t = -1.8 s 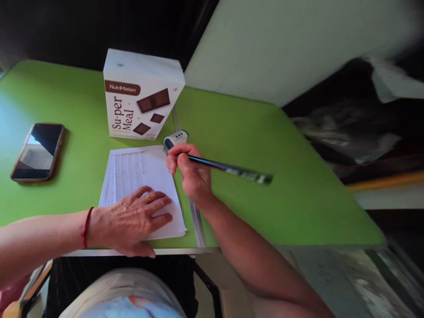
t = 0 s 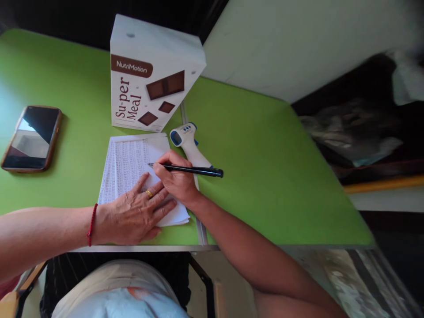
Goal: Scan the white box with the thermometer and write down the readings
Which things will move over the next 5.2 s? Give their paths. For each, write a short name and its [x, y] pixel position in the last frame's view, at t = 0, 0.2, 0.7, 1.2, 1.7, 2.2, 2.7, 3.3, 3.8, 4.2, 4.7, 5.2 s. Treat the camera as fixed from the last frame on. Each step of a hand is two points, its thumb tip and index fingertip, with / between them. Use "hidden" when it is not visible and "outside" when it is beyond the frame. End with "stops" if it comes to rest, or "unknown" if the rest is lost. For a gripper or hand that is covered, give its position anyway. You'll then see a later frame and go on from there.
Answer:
black pen: [185, 169] [186, 169] [187, 169] [186, 169] [188, 168] [189, 168] [188, 167] [188, 166] [189, 167] [190, 171] [169, 178] [169, 178]
white Super Meal box: [152, 79] [152, 79] [152, 79] [152, 79] [152, 79] [152, 79] [152, 79] [152, 79] [152, 79] [152, 79] [152, 79] [138, 89]
left hand: [162, 231]/[176, 202] [162, 231]/[175, 202] [162, 231]/[175, 203] [162, 230]/[175, 202] [161, 231]/[174, 203] [160, 230]/[173, 202] [161, 230]/[174, 203] [161, 230]/[174, 203] [160, 230]/[173, 203] [159, 225]/[171, 204] [121, 131]/[114, 141] [122, 127]/[112, 91]
right hand: [155, 163]/[160, 170] [155, 164]/[159, 171] [156, 162]/[161, 170] [156, 163]/[160, 170] [157, 163]/[162, 171] [157, 162]/[161, 169] [158, 161]/[161, 168] [159, 162]/[162, 168] [158, 162]/[163, 169] [165, 154]/[160, 153] [173, 153]/[157, 154] [170, 149]/[181, 144]

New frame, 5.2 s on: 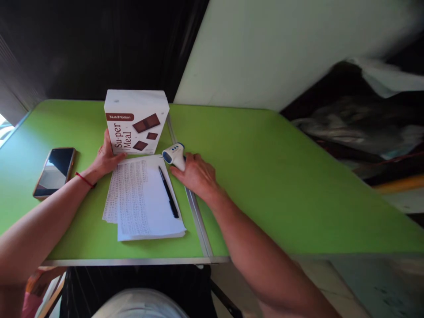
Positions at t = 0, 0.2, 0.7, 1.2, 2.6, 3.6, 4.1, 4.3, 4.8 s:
white and blue infrared thermometer: [178, 159] [177, 155] [169, 152] [180, 151] [151, 168] stops
left hand: [127, 154]/[117, 128] [123, 154]/[119, 135] [120, 154]/[119, 140] [122, 148]/[116, 123] [129, 154]/[131, 142] [129, 155]/[131, 139] [129, 155]/[129, 139] stops
right hand: [171, 168]/[181, 162] [171, 163]/[177, 162] [164, 151]/[158, 149] [177, 151]/[167, 146] [150, 168]/[149, 175] [148, 169]/[148, 175] [147, 170]/[147, 173] stops

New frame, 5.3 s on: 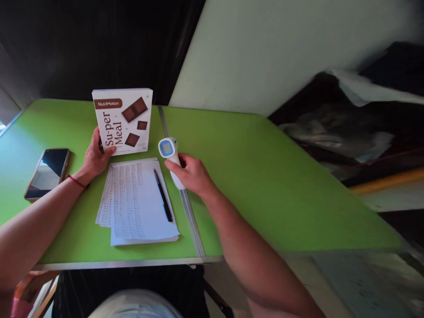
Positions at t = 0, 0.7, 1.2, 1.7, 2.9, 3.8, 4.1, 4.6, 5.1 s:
black pen: [163, 195] [163, 195] [164, 196] [181, 181] [176, 182] stops
white and blue infrared thermometer: [172, 160] [177, 161] [179, 166] stops
white Super Meal box: [124, 122] [131, 124] [134, 124] stops
left hand: [115, 149]/[107, 127] [112, 150]/[113, 140] [111, 150]/[106, 142] [152, 247]/[143, 212] [156, 232]/[151, 202] stops
right hand: [163, 163]/[168, 166] [173, 166]/[181, 163] [157, 184]/[156, 179] [167, 166]/[165, 162] [149, 182]/[152, 186] stops

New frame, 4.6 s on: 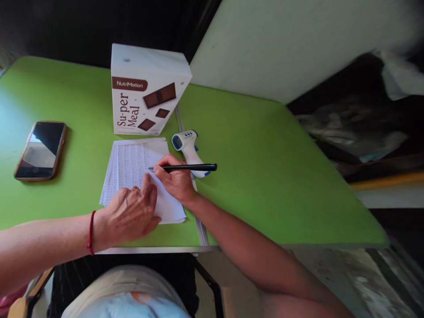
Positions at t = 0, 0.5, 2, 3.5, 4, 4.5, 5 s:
black pen: [183, 168] [182, 168] [184, 166] [174, 171] stops
left hand: [155, 217]/[150, 189] [155, 216]/[150, 189] [154, 217]/[150, 188] [153, 217]/[147, 186] [122, 167]/[112, 166] [105, 176]/[97, 179] [105, 181]/[97, 186]
right hand: [154, 166]/[158, 172] [155, 165]/[157, 171] [157, 165]/[159, 170] [174, 156]/[162, 152] [159, 167]/[158, 165] [131, 219]/[135, 213] [128, 214]/[130, 214]

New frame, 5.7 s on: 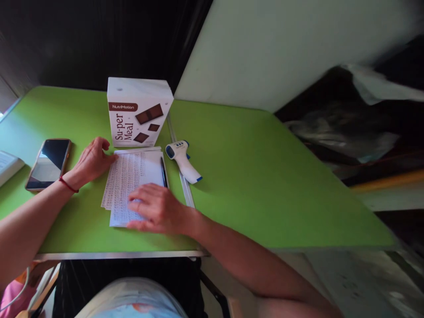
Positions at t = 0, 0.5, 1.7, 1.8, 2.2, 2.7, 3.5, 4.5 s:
white and blue infrared thermometer: [183, 160] [180, 155] [164, 152] stops
white Super Meal box: [138, 114] [137, 114] [153, 112] stops
left hand: [114, 156]/[107, 149] [120, 146]/[115, 119] [135, 134]/[131, 139] [136, 134]/[132, 140] [137, 135]/[134, 138] [137, 137]/[134, 137] stops
right hand: [126, 225]/[131, 209] [173, 163]/[180, 162] [156, 153]/[157, 158] stops

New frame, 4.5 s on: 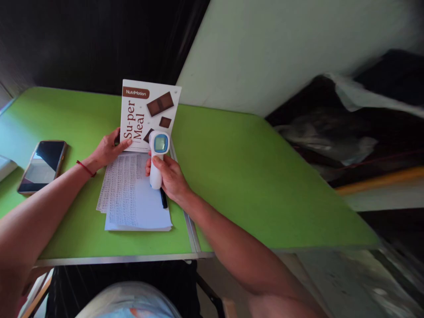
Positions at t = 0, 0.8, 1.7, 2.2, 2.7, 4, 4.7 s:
black pen: [163, 195] [163, 195] [163, 195] [163, 195] [163, 195] hidden [176, 177]
white and blue infrared thermometer: [158, 157] [157, 158] [176, 154] [177, 156] [176, 156] [173, 153] [173, 153]
white Super Meal box: [148, 116] [149, 118] [138, 112] stops
left hand: [135, 141]/[131, 139] [135, 144]/[130, 137] [124, 140]/[117, 116] [122, 141]/[117, 117] [121, 141]/[118, 123] [126, 154]/[103, 120] [126, 158]/[116, 155]
right hand: [152, 155]/[151, 160] [151, 158]/[151, 162] [170, 161]/[174, 161] [173, 162]/[178, 161] [170, 161]/[175, 154] unknown

